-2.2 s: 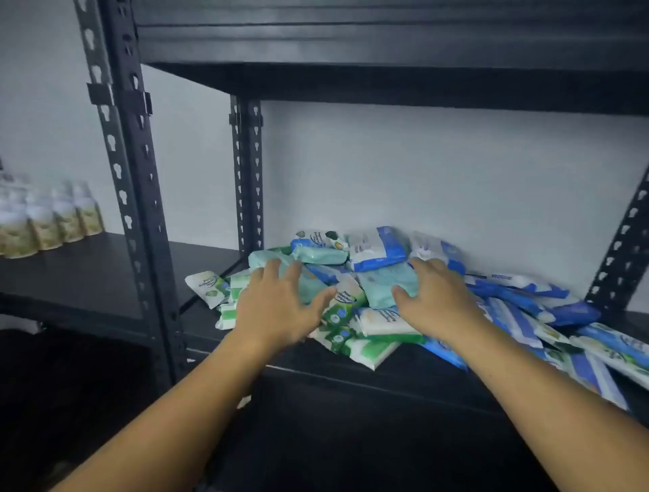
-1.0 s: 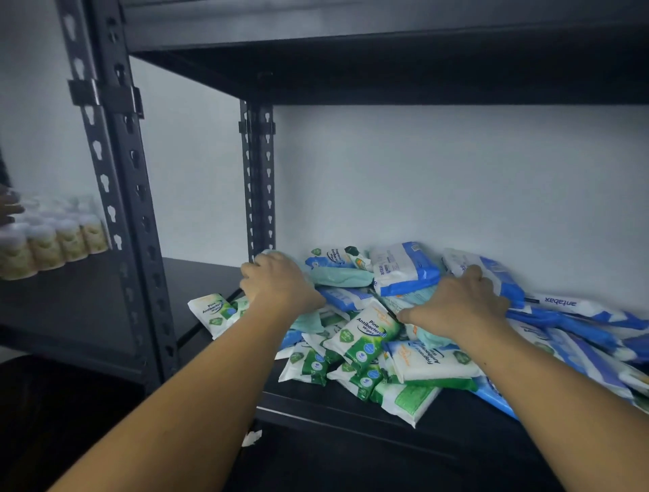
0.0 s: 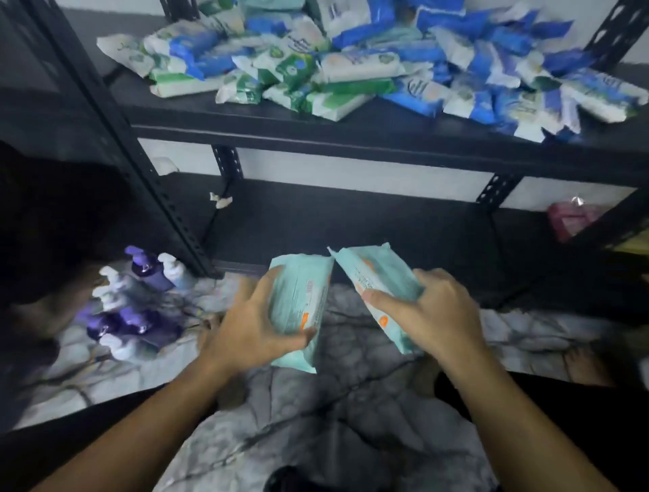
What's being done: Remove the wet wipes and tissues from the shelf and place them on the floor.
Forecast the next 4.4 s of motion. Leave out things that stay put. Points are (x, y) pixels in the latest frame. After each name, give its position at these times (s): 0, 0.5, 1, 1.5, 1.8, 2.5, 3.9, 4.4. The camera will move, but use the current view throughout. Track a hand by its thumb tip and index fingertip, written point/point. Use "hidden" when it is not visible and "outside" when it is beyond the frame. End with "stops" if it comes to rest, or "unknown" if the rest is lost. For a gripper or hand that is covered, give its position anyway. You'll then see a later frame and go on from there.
large mint wipes pack: (299, 307) (305, 328) (306, 330) (310, 312) stops
large mint wipes pack: (383, 292) (357, 331) (349, 335) (369, 337) stops
blue-white and green wipes packs: (359, 68) (359, 68) (359, 68) (359, 68) (359, 68) (375, 50) (393, 54) (403, 80)
blue-white wipes packs: (418, 95) (418, 95) (418, 95) (418, 95) (418, 95) (469, 65) (468, 102) (465, 91)
left hand: (315, 334)/(287, 265) (321, 350)/(294, 313) (317, 340)/(296, 312) (336, 183)/(342, 170) (342, 85)/(336, 45) (383, 68)/(359, 41) (383, 91)/(369, 71) (403, 116)/(372, 80)
right hand: (368, 293)/(400, 295) (341, 340)/(375, 319) (341, 336)/(368, 313) (385, 189)/(379, 173) (421, 101)/(430, 65) (465, 78)/(498, 89) (457, 130)/(473, 115) (435, 113)/(475, 121)

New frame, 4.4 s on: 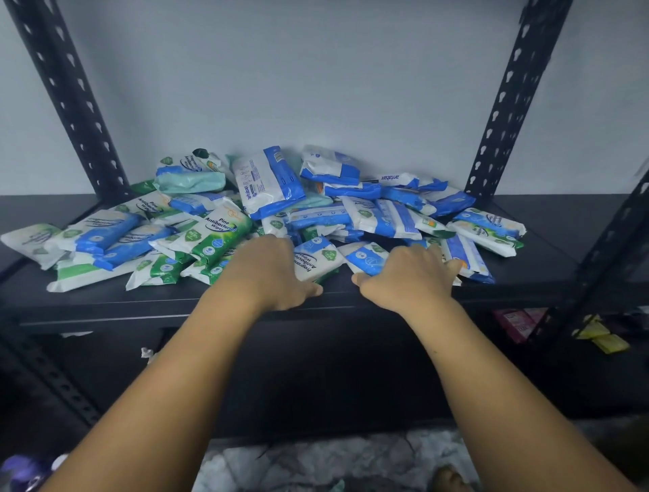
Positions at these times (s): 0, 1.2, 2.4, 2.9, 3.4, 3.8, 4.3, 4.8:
blue-white and green wipes packs: (312, 261) outside (294, 486) stops
blue-white wipes packs: (372, 261) outside outside stops
blue-white and green wipes packs: (431, 257) (431, 257) (431, 257) (431, 257) (430, 256) (428, 275) (428, 207) (449, 236)
blue-striped white wipes packs: (469, 258) (469, 258) (469, 258) (469, 258) (477, 260) (490, 267) (491, 225) (493, 244)
left hand: (322, 284)/(290, 251) outside (336, 419)/(337, 408) (424, 323)/(420, 300) (449, 272)/(431, 281) (451, 290)/(421, 269) (454, 218)/(412, 205) (457, 257)/(421, 228)
right hand: (352, 275)/(391, 276) outside (376, 389)/(388, 414) (512, 302)/(496, 268) (478, 258)/(505, 274) (514, 268)/(515, 262) (498, 237)/(503, 222) (498, 263)/(512, 247)

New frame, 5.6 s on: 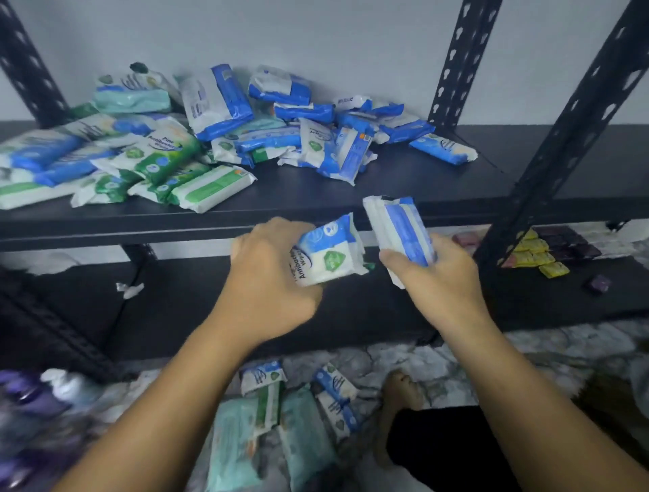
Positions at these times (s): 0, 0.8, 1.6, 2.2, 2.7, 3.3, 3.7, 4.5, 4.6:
blue-white and green wipes packs: (327, 251) (258, 394) (207, 394) stops
blue-striped white wipes packs: (400, 233) (316, 382) (287, 377) stops
green wipes packs: hidden hidden hidden (164, 177) (164, 177) (182, 188) (83, 169) (99, 164) (99, 177)
green-striped wipes packs: (214, 188) (214, 188) (214, 188) (214, 188) (214, 188) (254, 184) (206, 152) (216, 184) (228, 183)
left hand: (316, 283)/(321, 246) (256, 412)/(246, 390) (234, 396)/(226, 383) (175, 283)/(163, 259) (165, 198)/(144, 155) (199, 207)/(169, 192) (101, 185)/(59, 152) (117, 197)/(76, 180) (90, 207)/(72, 196)
right hand: (386, 250)/(404, 258) (302, 396)/(323, 388) (282, 401)/(302, 371) (258, 256)/(237, 248) (231, 190)/(210, 179) (257, 200)/(269, 186) (204, 175)/(214, 171) (222, 207)/(234, 187) (230, 208)/(247, 188)

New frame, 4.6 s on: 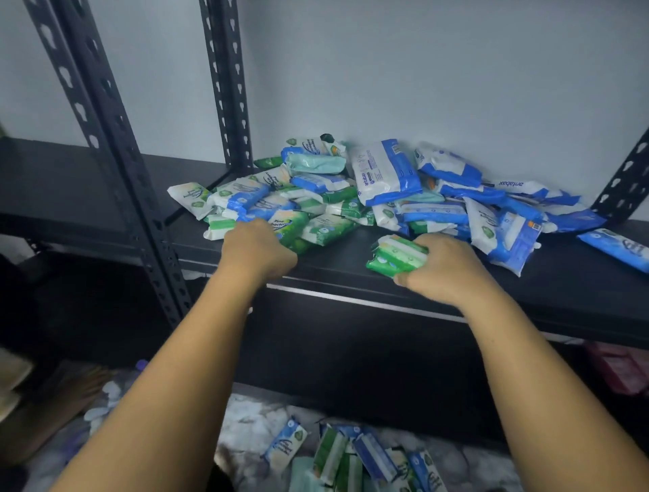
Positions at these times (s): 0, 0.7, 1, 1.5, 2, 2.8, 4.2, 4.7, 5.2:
green wipes packs: (287, 229) (278, 278) (290, 412) outside (253, 454) hidden hidden hidden hidden
green-striped wipes packs: (399, 257) (407, 300) (371, 398) outside (312, 455) (295, 450) stops
green-striped and blue wipes packs: hidden (238, 233) (238, 233) (238, 233) (238, 233) (238, 233) (264, 240) (280, 213) (318, 224)
green-white pine wipes pack: hidden (346, 254) (346, 254) (346, 254) (346, 254) (346, 254) (356, 241) (392, 212) (371, 231)
left hand: (276, 254)/(264, 242) (285, 303)/(260, 299) (278, 451)/(263, 428) outside (260, 455)/(238, 447) (274, 382)/(264, 408) (277, 242)/(239, 239) (293, 214)/(265, 231) (322, 231)/(295, 219)
right hand: (393, 279)/(410, 262) (389, 314)/(416, 317) (360, 426)/(388, 408) outside (303, 471)/(321, 432) (328, 398)/(337, 363) (348, 256)/(370, 249) (380, 228)/(397, 223) (369, 248)/(380, 218)

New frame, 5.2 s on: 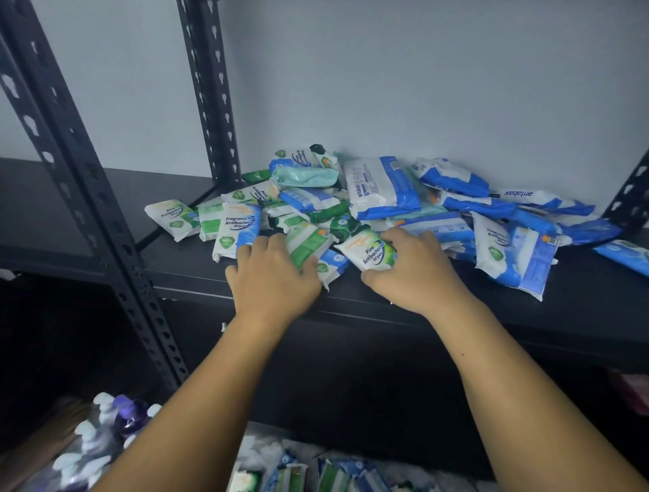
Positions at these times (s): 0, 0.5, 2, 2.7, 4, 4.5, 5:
green-striped and blue wipes packs: (307, 246) (316, 252) (310, 253) (289, 374) outside outside outside
green-white pine wipes pack: (368, 252) (388, 245) (378, 274) (393, 413) outside outside outside
left hand: (312, 253)/(283, 239) (325, 272)/(289, 236) (295, 278)/(277, 264) (287, 419)/(266, 389) outside (443, 457)/(440, 418) (519, 324)/(515, 276)
right hand: (365, 272)/(377, 237) (361, 260)/(409, 234) (381, 294)/(406, 280) (382, 460)/(415, 470) outside (481, 428)/(474, 414) (556, 317)/(564, 275)

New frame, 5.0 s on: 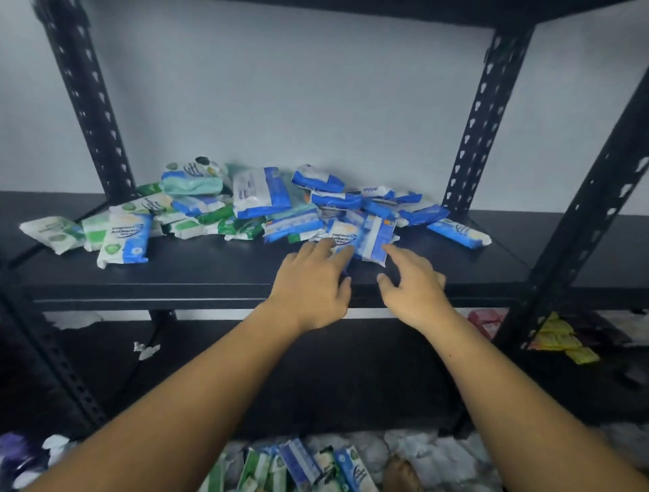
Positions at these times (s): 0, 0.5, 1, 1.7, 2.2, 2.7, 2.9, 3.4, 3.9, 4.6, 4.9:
blue-white fragrance-free wipes packs: (341, 238) (325, 252) (308, 216) (293, 227) (291, 250) (295, 275) (299, 309) (285, 491) (301, 487) (306, 463) outside
blue wipes packs: (376, 239) (374, 236) (377, 217) (365, 224) (368, 246) (352, 263) (362, 277) (354, 486) outside (375, 467) (379, 491)
left hand: (349, 279)/(349, 246) (321, 267)/(306, 252) (304, 233)/(300, 205) (293, 246)/(280, 220) (287, 269)/(282, 245) (297, 299)/(281, 280) (302, 332)/(285, 308) outside outside/(293, 488) (305, 480)/(299, 455) (329, 421)/(326, 399)
right hand: (380, 273)/(386, 243) (368, 240)/(372, 239) (373, 233)/(385, 213) (356, 241)/(380, 218) (363, 260)/(386, 243) (347, 282)/(376, 276) (349, 292)/(383, 288) (341, 480)/outside outside (351, 481)/(365, 469) (363, 396)/(377, 382)

